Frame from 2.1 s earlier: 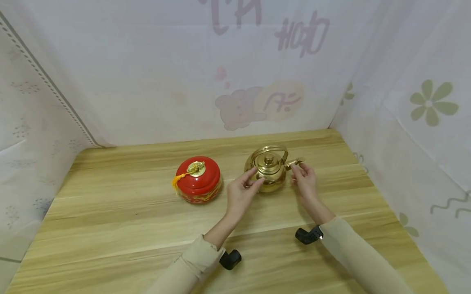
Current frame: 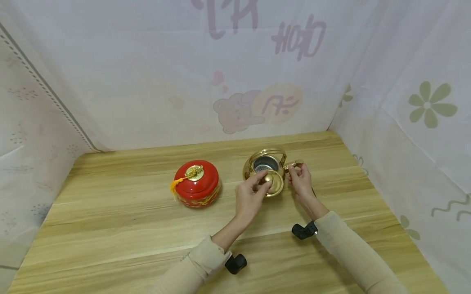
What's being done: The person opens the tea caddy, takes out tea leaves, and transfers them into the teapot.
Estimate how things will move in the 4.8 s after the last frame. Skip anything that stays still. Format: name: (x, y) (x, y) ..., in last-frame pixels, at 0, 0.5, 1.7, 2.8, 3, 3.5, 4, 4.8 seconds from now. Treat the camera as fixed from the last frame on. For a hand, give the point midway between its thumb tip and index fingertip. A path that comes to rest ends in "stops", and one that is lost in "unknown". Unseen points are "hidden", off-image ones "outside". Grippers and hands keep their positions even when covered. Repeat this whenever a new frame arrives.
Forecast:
gold teapot lid: (271, 182) (257, 211) (255, 218) (248, 222) stops
left hand: (265, 177) (252, 206) (251, 216) (183, 174) (183, 172) (188, 172) (188, 173) (179, 169)
right hand: (286, 166) (286, 166) (286, 166) (228, 176) (215, 178) (204, 179) stops

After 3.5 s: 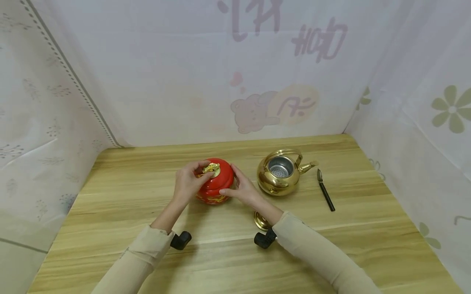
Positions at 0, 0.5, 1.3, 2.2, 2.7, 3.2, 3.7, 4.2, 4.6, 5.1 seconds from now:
red tea caddy lid with yellow tassel: (214, 173) (215, 173) (209, 171) (175, 217) (181, 229) (183, 231) stops
left hand: (205, 169) (205, 170) (198, 166) (165, 215) (171, 228) (173, 230) stops

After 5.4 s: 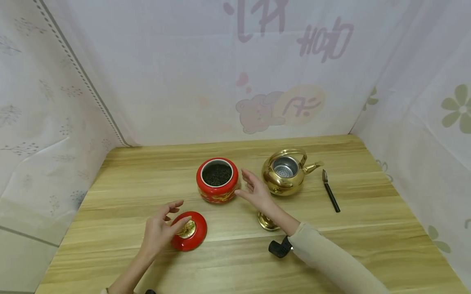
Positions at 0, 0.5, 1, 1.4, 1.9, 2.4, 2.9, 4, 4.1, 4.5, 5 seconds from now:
black tea scoop: (330, 191) (330, 191) (330, 191) (330, 191) (328, 189) (329, 188) (352, 182) (242, 164) (238, 165) (229, 169) (225, 171)
left hand: (179, 212) (183, 186) (193, 178) (198, 176) stops
right hand: (232, 180) (257, 189) (312, 188) (333, 196) (331, 203) (337, 202) (361, 185) (249, 162) (242, 162) (227, 168) (221, 173)

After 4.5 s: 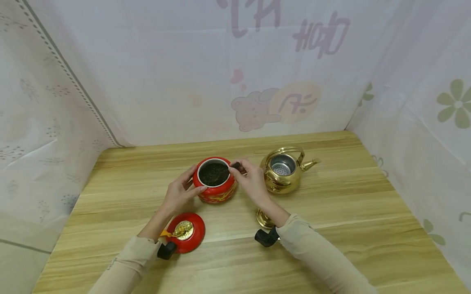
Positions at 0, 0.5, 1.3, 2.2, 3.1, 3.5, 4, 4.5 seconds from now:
black tea scoop: (227, 170) (222, 172) (219, 174) (226, 173) (239, 169) (258, 167) (301, 167) (324, 169)
left hand: (195, 176) (195, 176) (195, 176) (195, 176) (191, 176) (200, 172) (235, 169) (258, 170)
right hand: (224, 168) (218, 173) (213, 176) (224, 173) (244, 169) (264, 167) (306, 168) (329, 172)

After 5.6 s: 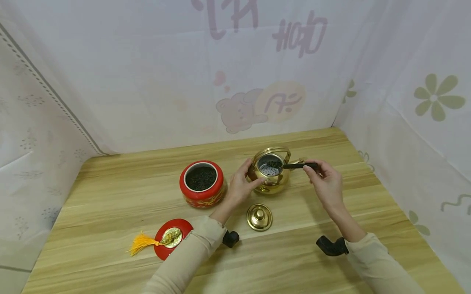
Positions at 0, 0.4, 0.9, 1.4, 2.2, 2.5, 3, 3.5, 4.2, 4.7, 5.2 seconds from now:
black tea scoop: (293, 166) (290, 164) (289, 164) (297, 167) (269, 169) (254, 170) (229, 173) (218, 175) (210, 176) stops
left hand: (252, 168) (253, 169) (253, 168) (252, 169) (217, 191) (187, 184) (180, 183) stops
right hand: (300, 166) (297, 163) (294, 160) (306, 165) (279, 167) (262, 168) (235, 169) (216, 171) (206, 175) (202, 178) (202, 178)

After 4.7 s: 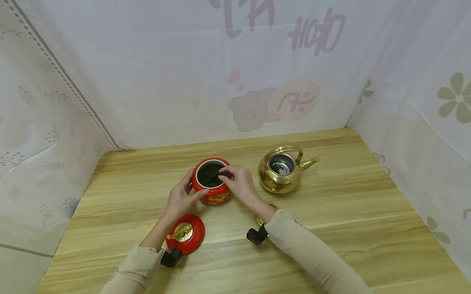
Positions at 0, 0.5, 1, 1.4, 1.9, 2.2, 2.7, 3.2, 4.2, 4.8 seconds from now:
black tea scoop: (219, 174) (218, 174) (222, 174) (226, 173) (234, 172) (242, 171) (279, 171) (315, 172) (311, 168) (308, 167)
left hand: (194, 179) (194, 180) (194, 180) (194, 180) (191, 180) (191, 176) (223, 173) (248, 174) (260, 170) (262, 168)
right hand: (213, 175) (213, 175) (218, 173) (224, 174) (239, 173) (251, 172) (292, 174) (326, 176) (322, 168) (318, 167)

